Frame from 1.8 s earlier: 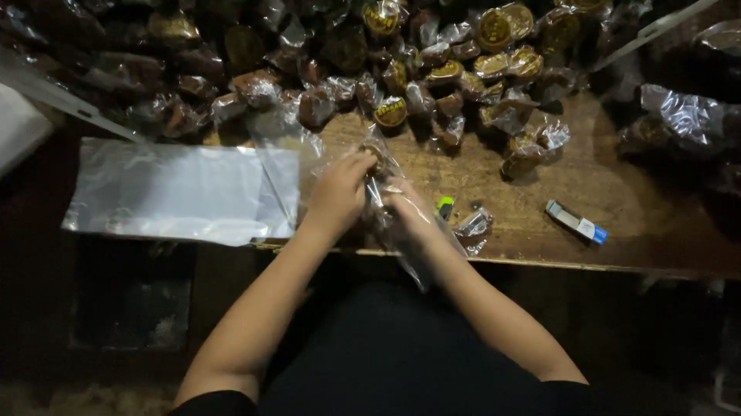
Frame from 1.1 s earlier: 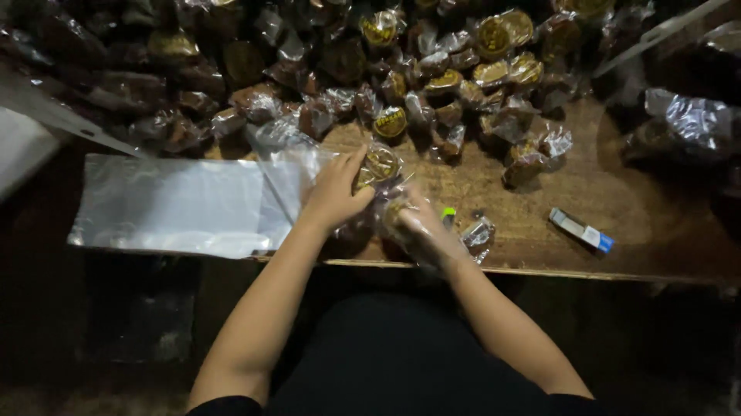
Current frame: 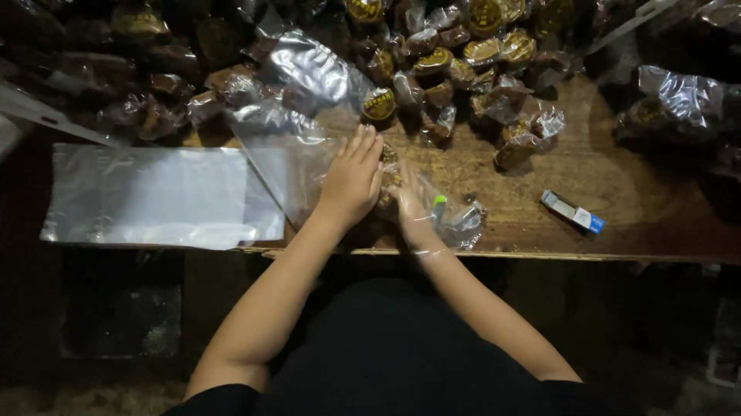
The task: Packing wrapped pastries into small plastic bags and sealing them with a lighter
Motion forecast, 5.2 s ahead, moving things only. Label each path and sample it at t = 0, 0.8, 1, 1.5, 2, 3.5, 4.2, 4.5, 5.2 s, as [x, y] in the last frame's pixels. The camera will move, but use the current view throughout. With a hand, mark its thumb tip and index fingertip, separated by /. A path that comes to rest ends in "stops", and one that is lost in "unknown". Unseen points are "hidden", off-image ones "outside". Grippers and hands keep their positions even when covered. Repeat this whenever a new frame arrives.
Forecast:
clear plastic bag of pastries: [394, 191] [391, 197] [394, 193] [336, 173] [329, 168] [332, 167] [338, 162] [341, 166] [336, 168]
wrapped pastry with gold label: [390, 183] hidden hidden hidden [320, 158] hidden hidden hidden hidden
wrapped pastry with gold label: [514, 150] [514, 150] [514, 150] [497, 174] [472, 139] [405, 187] hidden hidden hidden
wrapped pastry with gold label: [379, 105] [379, 105] [379, 105] [379, 105] [379, 105] [379, 105] [368, 107] [364, 108] [379, 100]
left hand: [380, 168]/[382, 140] [395, 188]/[398, 152] [394, 206]/[400, 162] [343, 184]/[336, 140] [383, 211]/[393, 208] [364, 186]/[341, 136] stops
right hand: [385, 183]/[401, 156] [384, 201]/[389, 200] [396, 232]/[394, 220] [495, 176]/[507, 157] [470, 160]/[479, 123] [405, 205]/[402, 193] [365, 154]/[345, 123] [367, 144]/[361, 117] [367, 123]/[374, 86]

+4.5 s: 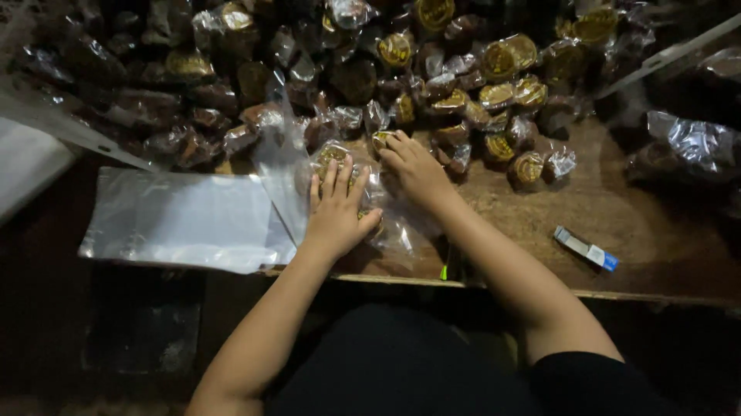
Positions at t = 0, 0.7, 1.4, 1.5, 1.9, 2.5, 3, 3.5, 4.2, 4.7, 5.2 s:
clear plastic bag of pastries: [361, 194] [357, 196] [356, 192] [358, 189] [362, 185] [379, 189] [370, 181] [364, 181] [365, 181] [371, 208] [409, 260]
wrapped pastry with gold label: [384, 141] [400, 134] [418, 238] [419, 221] [427, 203] [398, 181] [396, 171] hidden hidden hidden hidden
left hand: [379, 214]/[366, 169] [379, 214]/[366, 170] [386, 229]/[407, 191] [388, 230]/[412, 192] [419, 225]/[426, 187] [343, 181]/[371, 152] [377, 225]/[399, 168] [385, 213]/[389, 171] [382, 212]/[392, 185] [363, 191]/[377, 184] [420, 251]/[402, 239]
right hand: [385, 173]/[381, 149] [387, 155]/[395, 121] [422, 223]/[402, 212] [406, 212]/[402, 199] [415, 205]/[422, 180] [403, 183]/[410, 168] [406, 192]/[408, 176] [391, 220]/[378, 210] [428, 219]/[410, 208] [416, 262]/[409, 250] [426, 265]/[423, 258]

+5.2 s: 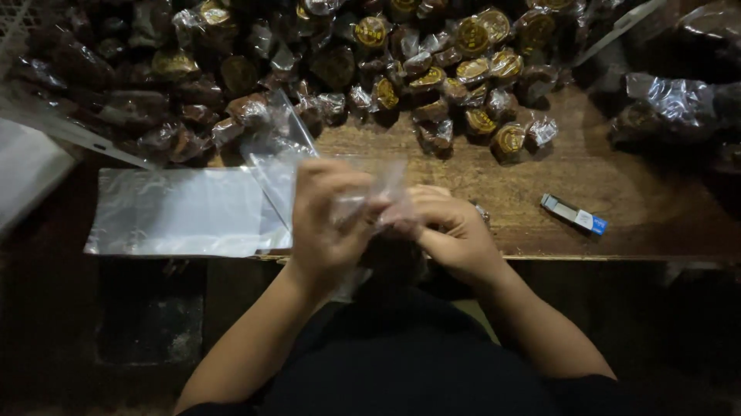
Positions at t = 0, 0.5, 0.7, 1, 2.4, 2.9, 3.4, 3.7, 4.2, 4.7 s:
clear plastic bag of pastries: [376, 220] [398, 217] [410, 223] [405, 226] [392, 215] [387, 201] [480, 198] hidden hidden hidden
clear plastic bag: [278, 185] [278, 185] [278, 185] [278, 185] [278, 185] [278, 185] [278, 185] [300, 183] [300, 182] [298, 189]
green and black stapler: [435, 243] [435, 243] [435, 243] [435, 243] [411, 203] [454, 170] [411, 203] stops
bunch of wrapped pastries: [434, 126] [434, 126] [434, 126] [434, 126] [434, 126] [434, 126] [434, 126] [434, 126] [432, 131] [444, 111]
left hand: [384, 208]/[366, 198] [395, 225]/[391, 219] [409, 230]/[399, 230] [401, 226]/[391, 223] [391, 215]/[377, 169] [389, 208]/[357, 186] [405, 207]/[395, 197] [343, 194]/[341, 197] [349, 213]/[350, 208] [352, 215]/[351, 212]
right hand: [395, 226]/[392, 219] [415, 227]/[409, 209] [420, 203]/[421, 186] [416, 225]/[417, 226] [411, 192]/[408, 190] [439, 170]/[445, 162] [513, 193]/[510, 171] [666, 133]/[669, 127] [429, 161]/[419, 114] [433, 106]/[442, 95]

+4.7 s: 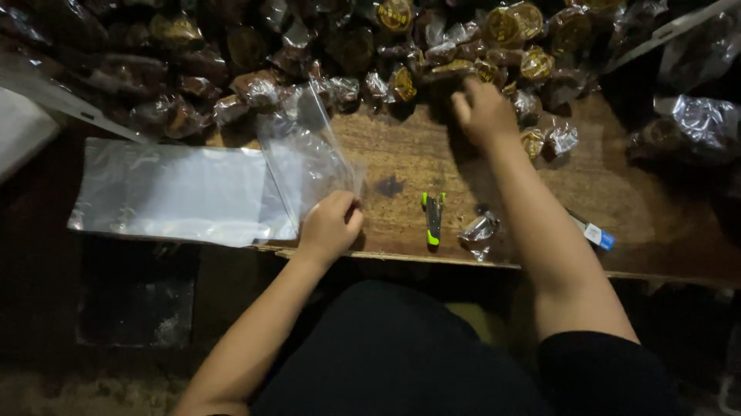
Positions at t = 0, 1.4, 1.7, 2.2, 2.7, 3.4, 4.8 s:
clear plastic bag: [310, 185] [351, 172] [351, 182] [352, 175] [350, 170] [345, 178] [352, 188]
empty clear plastic bag: [303, 129] [383, 117] stops
bunch of wrapped pastries: [463, 106] [437, 111] [433, 121] [501, 119] [424, 224] [399, 204] [335, 193]
wrapped pastry with gold label: [531, 143] [531, 143] [531, 143] [531, 143] [531, 143] [531, 143] [582, 130]
left hand: [358, 210]/[357, 206] [382, 225]/[395, 182] [382, 222]/[395, 184] [382, 221]/[398, 185] [383, 226]/[398, 178] [399, 220]/[401, 171] [372, 235]/[376, 232]
right hand: [452, 101]/[463, 89] [418, 153]/[422, 146] [422, 134]/[441, 115] [488, 124]/[501, 98] [427, 197]/[414, 190] [395, 200]/[402, 183] [570, 127]/[590, 122]

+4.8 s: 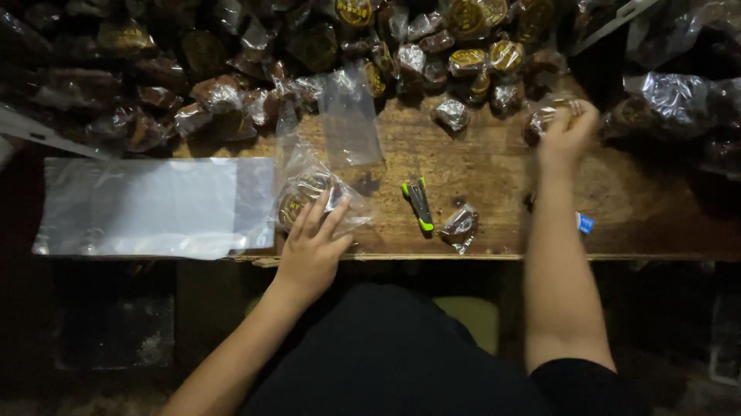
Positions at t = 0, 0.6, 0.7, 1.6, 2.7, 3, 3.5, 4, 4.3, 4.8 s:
clear plastic bag: [318, 194] [312, 199] [312, 197] [327, 221] [343, 209] [338, 206] [323, 203] [300, 174] [303, 174] [296, 176]
bunch of wrapped pastries: [307, 199] [258, 158] stops
wrapped pastry with gold label: [550, 118] [419, 215] [370, 236] [310, 200] hidden hidden hidden [289, 175] stops
wrapped pastry with gold label: [450, 113] [450, 113] [450, 113] [450, 113] [450, 113] [450, 113] [447, 112] [449, 80] [427, 152] [373, 212]
wrapped pastry with gold label: [467, 62] [467, 62] [467, 62] [467, 62] [467, 62] [467, 62] [467, 62] [462, 65] [463, 94] [463, 94]
left hand: [347, 238]/[351, 235] [338, 244]/[353, 204] [337, 249]/[353, 205] [393, 290]/[423, 246] [356, 195]/[345, 160] [352, 193]/[346, 159] [328, 210]/[330, 154] [355, 210]/[353, 204] [353, 225]/[364, 212] [347, 236]/[358, 193]
right hand: [543, 113]/[561, 106] [409, 198]/[410, 199] [364, 226]/[354, 218] [311, 209]/[314, 184] [346, 246]/[356, 237] [339, 247]/[353, 238] [453, 144]/[457, 125] [450, 91]/[452, 71] [428, 169]/[434, 149] [365, 203]/[356, 192]

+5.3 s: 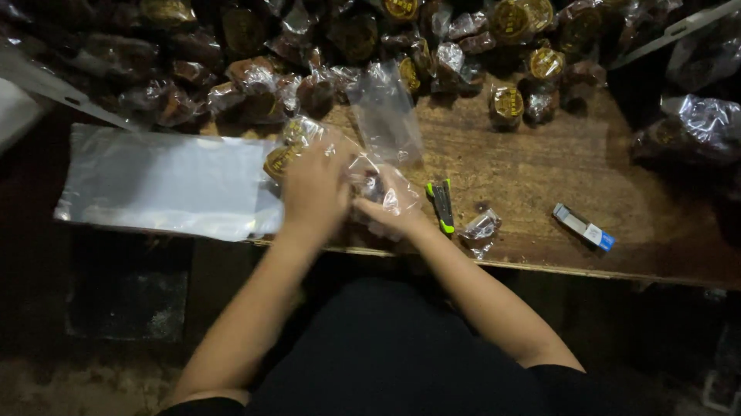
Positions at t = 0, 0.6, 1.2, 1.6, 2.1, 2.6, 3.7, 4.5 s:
wrapped pastry with gold label: [365, 188] [357, 195] [348, 203] hidden hidden hidden hidden hidden
wrapped pastry with gold label: [545, 64] [545, 64] [545, 64] [427, 224] [391, 200] [368, 180] hidden hidden
left hand: [353, 181]/[354, 156] [360, 184]/[342, 142] [425, 240]/[424, 226] [375, 222]/[387, 189] [390, 225]/[405, 177] [403, 243]/[424, 188] [361, 221]/[368, 168] [370, 224]/[374, 171]
right hand: [357, 205]/[362, 172] [499, 107]/[528, 98] [508, 120]/[540, 88] [421, 201]/[407, 209] [388, 191]/[391, 165] [382, 185]/[389, 169] [372, 219]/[366, 210] [375, 193]/[375, 180]

